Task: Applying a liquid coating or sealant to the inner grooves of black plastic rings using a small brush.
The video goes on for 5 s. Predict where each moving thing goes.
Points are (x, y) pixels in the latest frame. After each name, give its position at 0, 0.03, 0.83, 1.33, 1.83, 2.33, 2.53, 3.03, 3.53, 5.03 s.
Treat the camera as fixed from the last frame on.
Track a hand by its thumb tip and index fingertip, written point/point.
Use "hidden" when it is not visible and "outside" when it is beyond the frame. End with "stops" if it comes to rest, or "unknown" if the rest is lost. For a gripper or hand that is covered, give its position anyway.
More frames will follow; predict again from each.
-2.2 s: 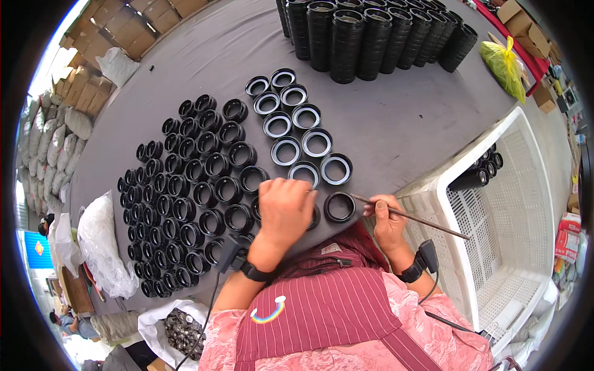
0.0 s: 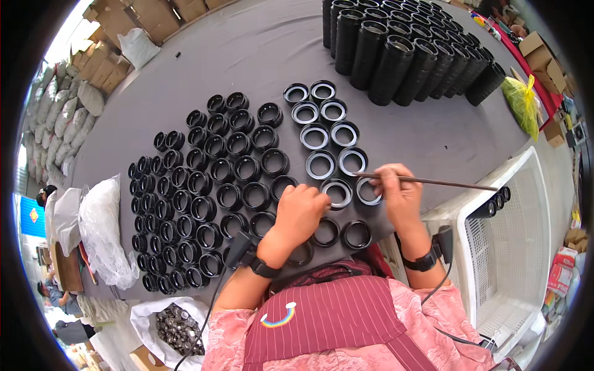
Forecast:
thin brown stick brush: (426, 181) (433, 185) (422, 214) (426, 207) (414, 184) (405, 194) (438, 192) (420, 193) (368, 166) (406, 162)
black plastic ring: (336, 194) (336, 194) (338, 206) (328, 207) stops
black plastic ring: (368, 190) (368, 190) (368, 190) (368, 190) (368, 189) (369, 188) (368, 191) (368, 207) stops
black plastic ring: (320, 165) (320, 165) (320, 165) (320, 165) (320, 165) (320, 165) (320, 165) (320, 165) (319, 166) (316, 178)
left hand: (324, 206)/(324, 205) (325, 203)/(324, 203) (335, 216)/(340, 193) (323, 200)/(323, 191) (349, 204)/(351, 198) (349, 204)/(354, 199) (349, 203)/(352, 199) (351, 188)/(347, 187) (304, 185)/(308, 174) (319, 162)/(318, 157)
right hand: (377, 171)/(369, 177) (384, 173)/(375, 178) (381, 205)/(375, 207) (389, 197)/(384, 199) (380, 193)/(379, 196) (370, 190)/(369, 190) (393, 180)/(388, 182) (385, 184)/(383, 186) (331, 172)/(329, 172) (368, 160)/(364, 165)

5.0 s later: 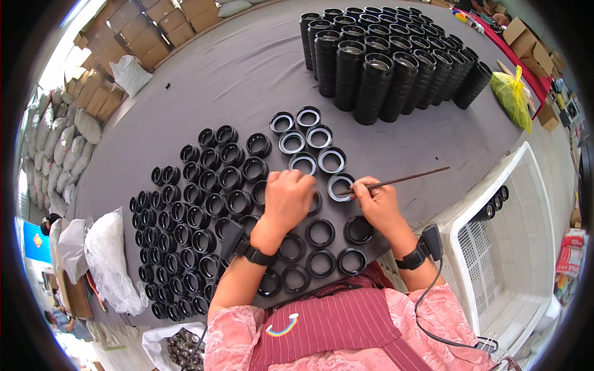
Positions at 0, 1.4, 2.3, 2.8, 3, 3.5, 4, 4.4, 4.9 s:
thin brown stick brush: (394, 181) (411, 169) (336, 152) (328, 133) (322, 131) (355, 130) (376, 145) (367, 145) (360, 132)
black plastic ring: (342, 187) (347, 190) (340, 203) stops
black plastic ring: (303, 164) (303, 164) (300, 165) (302, 166) (303, 167) (304, 166) (296, 174) stops
left hand: (310, 189)/(308, 184) (334, 197)/(332, 197) (290, 182)/(292, 174) (294, 182)/(294, 176) (295, 183)/(295, 178) (296, 176)/(294, 175) (278, 165)/(277, 166) (317, 175)/(318, 168) (321, 176)/(320, 172)
right hand: (357, 183)/(354, 187) (370, 165)/(365, 170) (307, 165)/(307, 167) (310, 159)/(311, 163) (310, 151)/(316, 154) (320, 140)/(317, 148) (344, 152)/(341, 158) (335, 155)/(334, 159) (339, 143)/(342, 148)

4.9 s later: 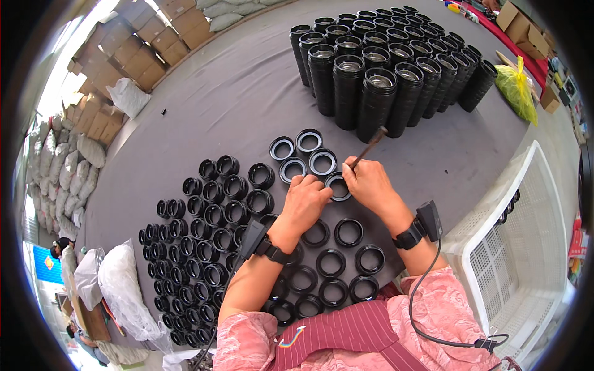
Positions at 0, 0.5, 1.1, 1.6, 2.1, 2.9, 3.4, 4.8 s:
thin brown stick brush: (363, 153) (411, 150) (334, 152) (322, 152) (325, 150) (310, 148) (362, 119) (339, 136)
black plastic ring: (338, 186) (344, 196) (338, 205) stops
left hand: (326, 201)/(325, 197) (331, 189)/(326, 192) (278, 188)/(279, 178) (282, 184)/(284, 178) (284, 185)/(284, 180) (286, 184)/(285, 184) (283, 172)/(282, 178) (310, 175)/(308, 173)
right hand: (342, 167)/(346, 171) (375, 148)/(367, 157) (303, 167)/(302, 167) (295, 170)/(296, 171) (298, 168)/(298, 170) (291, 158)/(292, 159) (328, 131)/(324, 140) (315, 153)/(315, 155)

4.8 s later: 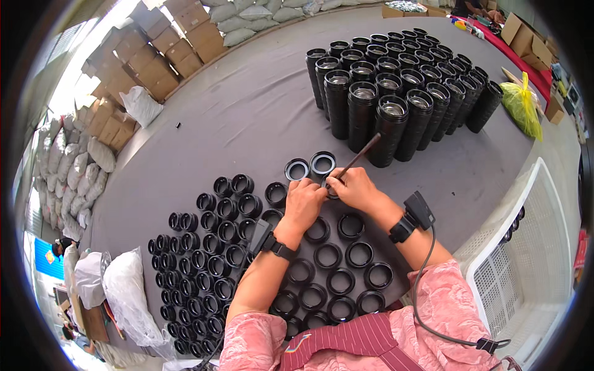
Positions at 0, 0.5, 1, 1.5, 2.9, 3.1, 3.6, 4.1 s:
thin brown stick brush: (354, 160) (378, 150) (327, 146) (307, 131) (354, 146) (348, 147) (329, 131) (342, 136)
black plastic ring: (331, 187) (333, 204) stops
left hand: (324, 198)/(322, 196) (321, 180)/(316, 180) (288, 190)/(287, 174) (293, 186)/(293, 183) (304, 170)/(304, 162) (314, 176)/(313, 169) stops
right hand: (330, 177)/(330, 179) (348, 157)/(345, 164) (302, 164)/(302, 164) (302, 159)/(305, 162) (327, 158)/(327, 160) (324, 158)/(324, 160) (325, 150)/(328, 150) (321, 152)/(322, 153)

